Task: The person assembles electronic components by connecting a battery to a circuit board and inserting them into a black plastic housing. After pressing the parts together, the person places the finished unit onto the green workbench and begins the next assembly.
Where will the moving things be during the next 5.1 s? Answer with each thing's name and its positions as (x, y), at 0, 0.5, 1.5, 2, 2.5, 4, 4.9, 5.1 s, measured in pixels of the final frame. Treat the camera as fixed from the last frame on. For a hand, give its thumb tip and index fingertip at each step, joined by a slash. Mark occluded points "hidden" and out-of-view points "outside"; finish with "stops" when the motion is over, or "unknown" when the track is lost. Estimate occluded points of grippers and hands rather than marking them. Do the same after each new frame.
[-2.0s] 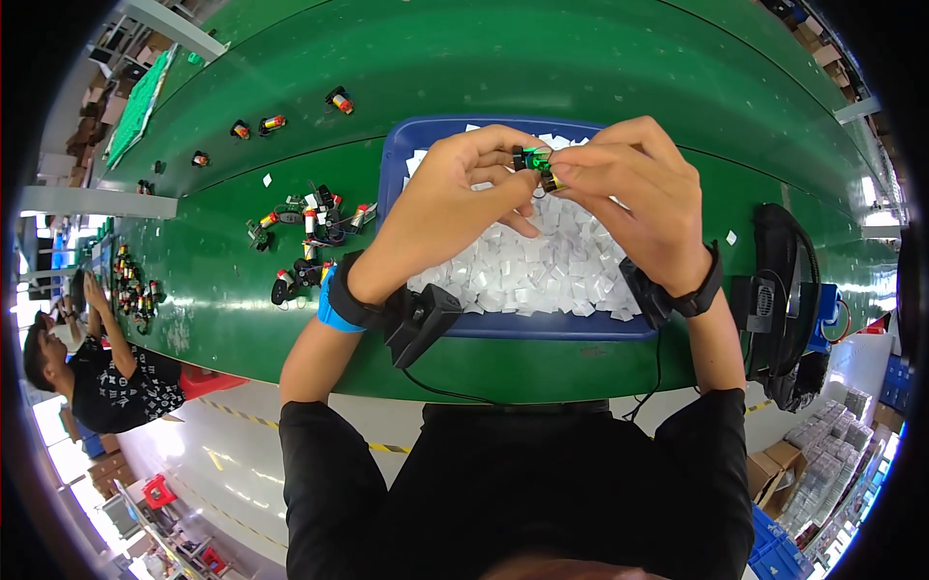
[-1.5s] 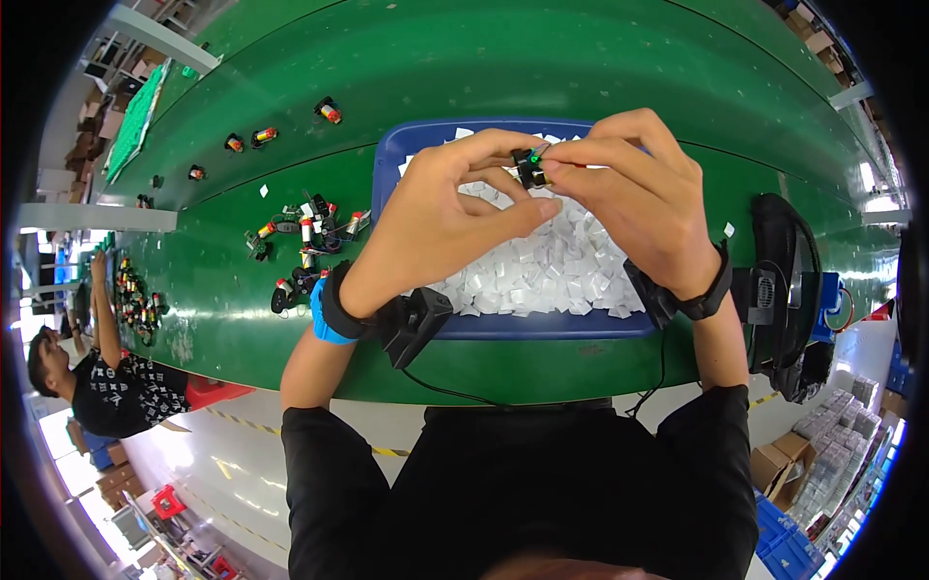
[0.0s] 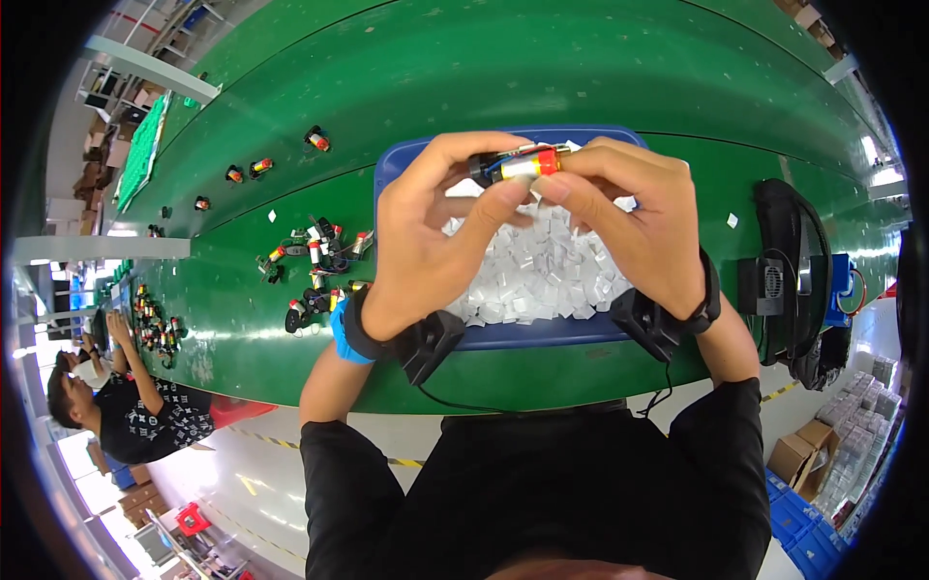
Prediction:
battery and circuit board unit with black cap: (515, 165) (488, 151) (337, 136) stops
battery and circuit board unit with black cap: hidden hidden (337, 229) (390, 230) (540, 161) (555, 162) (547, 163) (546, 168)
left hand: (520, 192)/(515, 144) (494, 169)/(497, 134) (336, 229)/(335, 206) (365, 222)/(360, 200) (530, 134)/(531, 135) (522, 162)/(527, 119) (524, 175)/(523, 127) (521, 182)/(519, 129)
right hand: (549, 196)/(542, 178) (544, 224)/(522, 160) (559, 195)/(543, 166) (524, 229)/(506, 188) (567, 186)/(568, 144) (591, 163)/(597, 147) (578, 166)/(578, 153) (578, 175)/(577, 155)

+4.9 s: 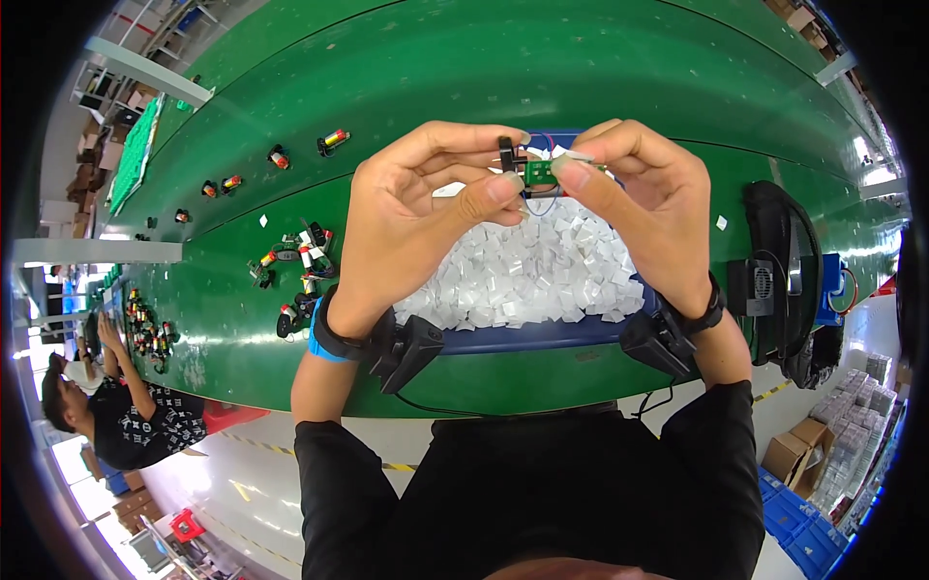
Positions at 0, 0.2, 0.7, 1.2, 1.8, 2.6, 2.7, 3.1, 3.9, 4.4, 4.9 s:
battery and circuit board unit with black cap: (536, 170) (535, 176) (535, 180) (523, 185) (537, 158) (510, 145) (523, 160) (513, 180) (517, 161) (529, 171) (521, 157)
left hand: (513, 182)/(512, 135) (510, 189)/(508, 137) (510, 201)/(504, 150) (510, 205)/(516, 144) (510, 172)/(507, 136) (511, 191)/(497, 152) (518, 197)/(505, 159) (510, 192)/(517, 161) (514, 183)/(501, 124) (522, 200)/(506, 142) (520, 181)/(519, 144)
right hand: (566, 173)/(566, 160) (566, 181)/(565, 162) (560, 195)/(559, 169) (575, 187)/(570, 168) (584, 185)/(578, 168) (560, 152)/(553, 123) (559, 156)/(550, 119) (550, 202)/(544, 183) (563, 192)/(574, 148) (557, 187)/(543, 162) (552, 178)/(553, 139)

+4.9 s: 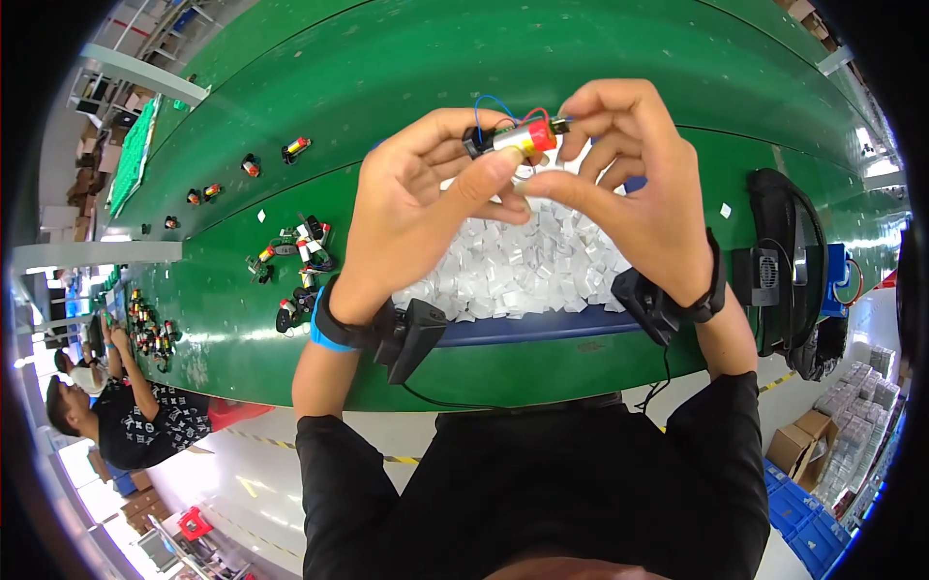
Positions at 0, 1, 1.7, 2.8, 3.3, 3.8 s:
battery and circuit board unit with black cap: (515, 138) (321, 142) stops
battery and circuit board unit with black cap: (312, 229) (315, 228) (531, 103) (507, 138) (525, 162) (535, 163)
left hand: (515, 163)/(514, 127) (305, 220)/(309, 206) (503, 116)/(496, 80) (512, 155)/(504, 152) (501, 161)/(504, 162) (510, 202)/(513, 151)
right hand: (548, 161)/(548, 122) (528, 207)/(510, 163) (534, 169)/(524, 145) (544, 157)/(547, 144) (547, 165)/(522, 134) (561, 168)/(554, 132)

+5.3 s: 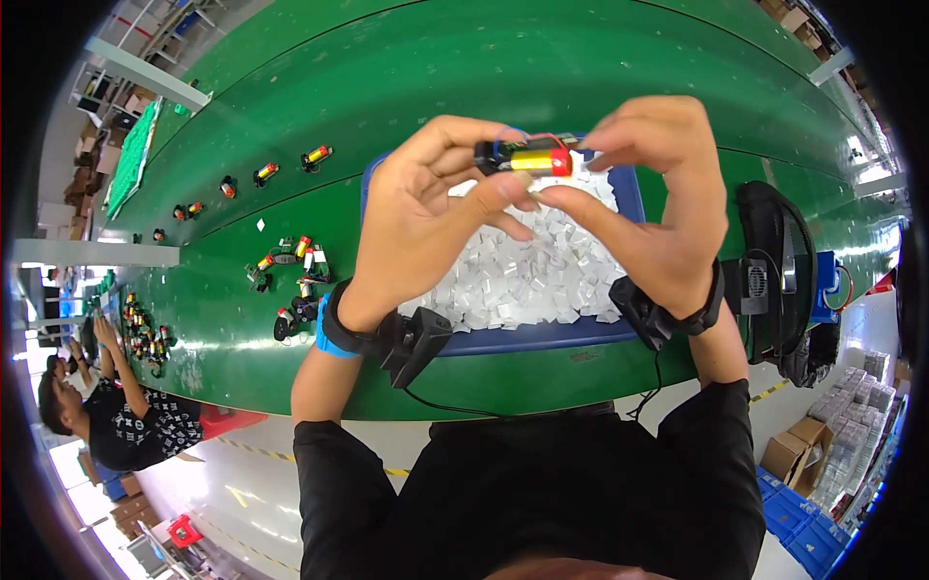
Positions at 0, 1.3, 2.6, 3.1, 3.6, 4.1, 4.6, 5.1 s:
battery and circuit board unit with black cap: (524, 157) (521, 170) (323, 152) stops
battery and circuit board unit with black cap: (316, 262) (316, 262) (474, 124) (549, 150) (534, 156) (529, 148) (532, 172) (554, 174)
left hand: (525, 193)/(524, 146) (524, 182)/(520, 141) (446, 111)/(466, 114) (525, 175)/(536, 164) (531, 167)/(531, 154) (517, 153)/(522, 147) (520, 172)/(514, 158) (527, 185)/(536, 160)
right hand: (566, 182)/(575, 149) (550, 176)/(541, 196) (512, 226)/(510, 171) (561, 155)/(574, 132) (565, 173)/(575, 145) (565, 186)/(571, 166) (553, 178)/(546, 142) (572, 190)/(572, 158)

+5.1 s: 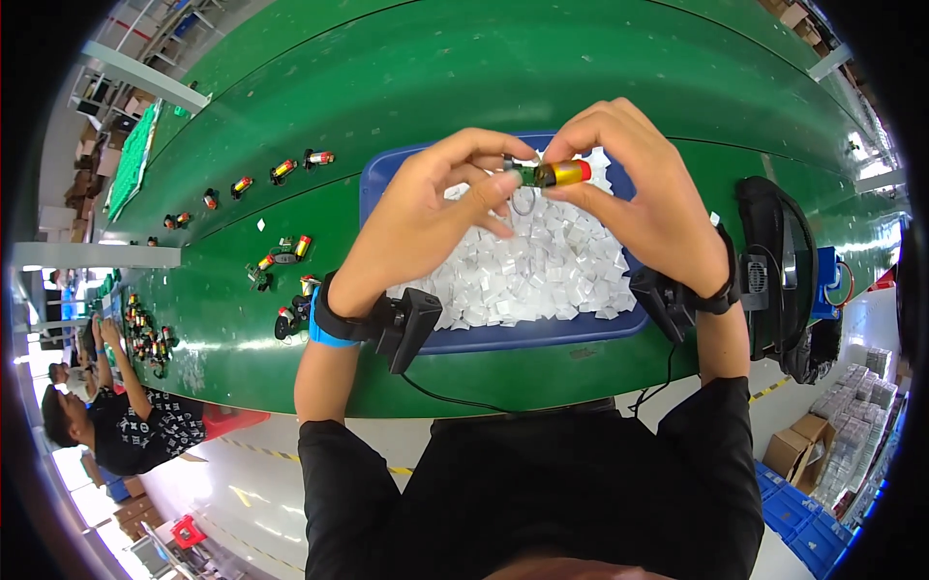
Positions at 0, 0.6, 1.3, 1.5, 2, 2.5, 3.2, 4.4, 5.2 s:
battery and circuit board unit with black cap: (543, 174) (508, 171) (531, 143) (541, 144) (523, 170) (521, 181) (351, 134) stops
battery and circuit board unit with black cap: (260, 270) (260, 270) (260, 270) (260, 270) (260, 270) (260, 270) (260, 270) (550, 153) (519, 142)
left hand: (518, 185)/(528, 159) (515, 201)/(529, 162) (522, 169)/(520, 121) (527, 180)/(518, 123) (518, 186)/(515, 138) (501, 175)/(508, 174) (259, 225)/(249, 215) (541, 172)/(535, 155) (521, 169)/(520, 143)
right hand: (564, 189)/(563, 157) (552, 190)/(546, 176) (552, 177)/(556, 147) (558, 166)/(548, 155) (543, 184)/(533, 171) (533, 196)/(528, 146) (556, 166)/(558, 147) (587, 166)/(582, 132) (558, 168)/(565, 153)

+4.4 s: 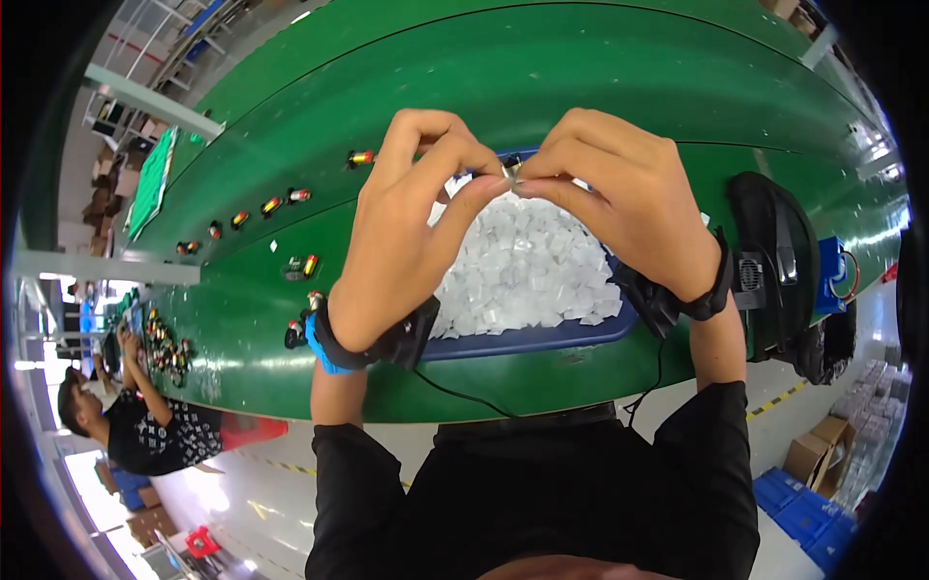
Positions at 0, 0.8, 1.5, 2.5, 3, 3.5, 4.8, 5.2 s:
battery and circuit board unit with black cap: (511, 171) (484, 164) (493, 184) (479, 192) (480, 178) (472, 155) (336, 179) (336, 179)
left hand: (496, 190)/(489, 175) (483, 188)/(486, 164) (483, 186)/(483, 178) (474, 193)/(502, 161) (498, 201)/(499, 159) (481, 175)/(479, 132) (323, 197)/(313, 198) (308, 269)/(302, 260)
right hand: (540, 180)/(529, 149) (519, 185)/(526, 169) (512, 186)/(502, 166) (518, 218)/(508, 191) (530, 179)/(513, 168) (520, 187)/(528, 151) (523, 204)/(509, 162) (497, 222)/(483, 199)

